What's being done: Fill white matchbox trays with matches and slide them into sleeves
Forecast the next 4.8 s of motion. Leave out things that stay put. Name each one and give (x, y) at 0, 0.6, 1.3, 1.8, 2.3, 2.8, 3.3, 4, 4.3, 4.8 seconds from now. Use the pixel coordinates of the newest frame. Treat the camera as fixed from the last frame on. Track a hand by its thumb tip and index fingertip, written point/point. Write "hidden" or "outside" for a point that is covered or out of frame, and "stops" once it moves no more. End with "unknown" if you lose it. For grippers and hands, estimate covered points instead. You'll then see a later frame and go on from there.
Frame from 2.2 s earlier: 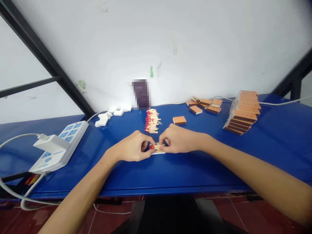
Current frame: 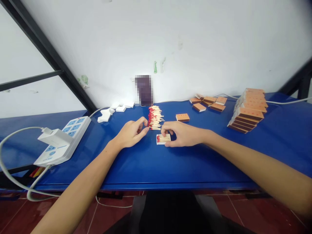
left hand: (148, 130)/(146, 129) (149, 133)/(151, 130) (148, 132)/(151, 127) (147, 132)/(150, 129) (147, 131)/(148, 132) (149, 132)/(148, 133) (151, 132)/(150, 135) (146, 131)/(148, 132) (147, 134)/(149, 134) (149, 131)/(151, 131)
right hand: (166, 146)/(167, 140) (165, 129)/(162, 128) (161, 130)/(160, 131) (164, 133)/(163, 135) (162, 134)/(163, 135) (162, 134)/(161, 133) (162, 133)/(162, 135) (162, 133)/(161, 133) (164, 132)/(160, 132) (160, 132)/(160, 131)

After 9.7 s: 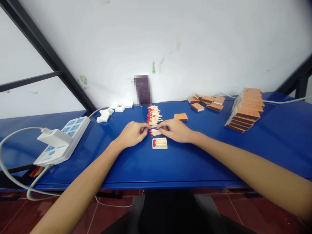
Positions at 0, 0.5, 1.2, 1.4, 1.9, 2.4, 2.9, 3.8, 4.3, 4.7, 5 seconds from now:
small bunch of red-tipped matches: (156, 133) (155, 133) (155, 132) (155, 132) (155, 132) (155, 132) (155, 131) (156, 131) (156, 130) (160, 140) (159, 142)
left hand: (147, 130)/(151, 130) (150, 132)/(151, 132) (153, 134)/(151, 134) (153, 134)/(151, 134) (153, 132)/(152, 134) (154, 133)/(153, 134) (154, 133)/(153, 134) (155, 133)/(152, 134) (154, 132)/(152, 133) (160, 142)/(155, 146) (157, 141)/(157, 141)
right hand: (160, 130)/(157, 131) (158, 133)/(156, 130) (159, 132)/(159, 134) (159, 132)/(159, 134) (159, 132)/(159, 133) (159, 132)/(159, 133) (158, 132)/(157, 133) (158, 132)/(161, 134) (159, 131)/(161, 132) (164, 144)/(167, 146) (162, 145)/(165, 145)

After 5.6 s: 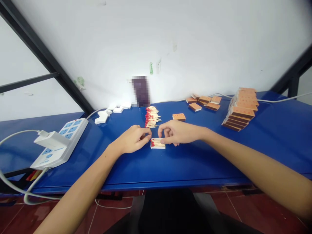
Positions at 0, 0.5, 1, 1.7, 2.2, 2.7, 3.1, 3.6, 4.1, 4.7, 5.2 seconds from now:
left hand: (150, 137)/(150, 140) (154, 140)/(147, 143) (152, 135)/(147, 142) (152, 136)/(146, 141) (154, 142)/(147, 141) (154, 147)/(151, 141) (154, 147)/(151, 141) (146, 127)/(149, 127) (146, 130)/(147, 127) (146, 131)/(148, 129) (147, 131)/(150, 128)
right hand: (162, 144)/(162, 141) (162, 145)/(163, 145) (160, 145)/(164, 143) (159, 148)/(159, 141) (158, 147)/(162, 142) (157, 139)/(164, 141) (159, 138)/(162, 139) (162, 129)/(156, 126) (163, 130)/(156, 127) (159, 129)/(157, 130) (158, 129)/(157, 130)

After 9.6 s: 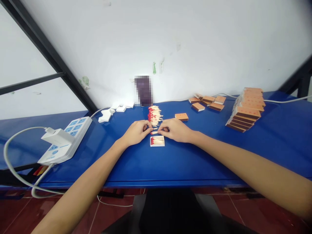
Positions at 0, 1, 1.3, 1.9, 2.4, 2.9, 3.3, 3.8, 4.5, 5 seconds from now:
left hand: (153, 129)/(151, 130) (149, 127)/(149, 128) (148, 128)/(151, 127) (148, 132)/(154, 132) (150, 131)/(154, 132) (150, 131)/(153, 132) (147, 132)/(153, 132) (148, 132)/(153, 132) (149, 132)/(153, 129) (151, 141)/(154, 133)

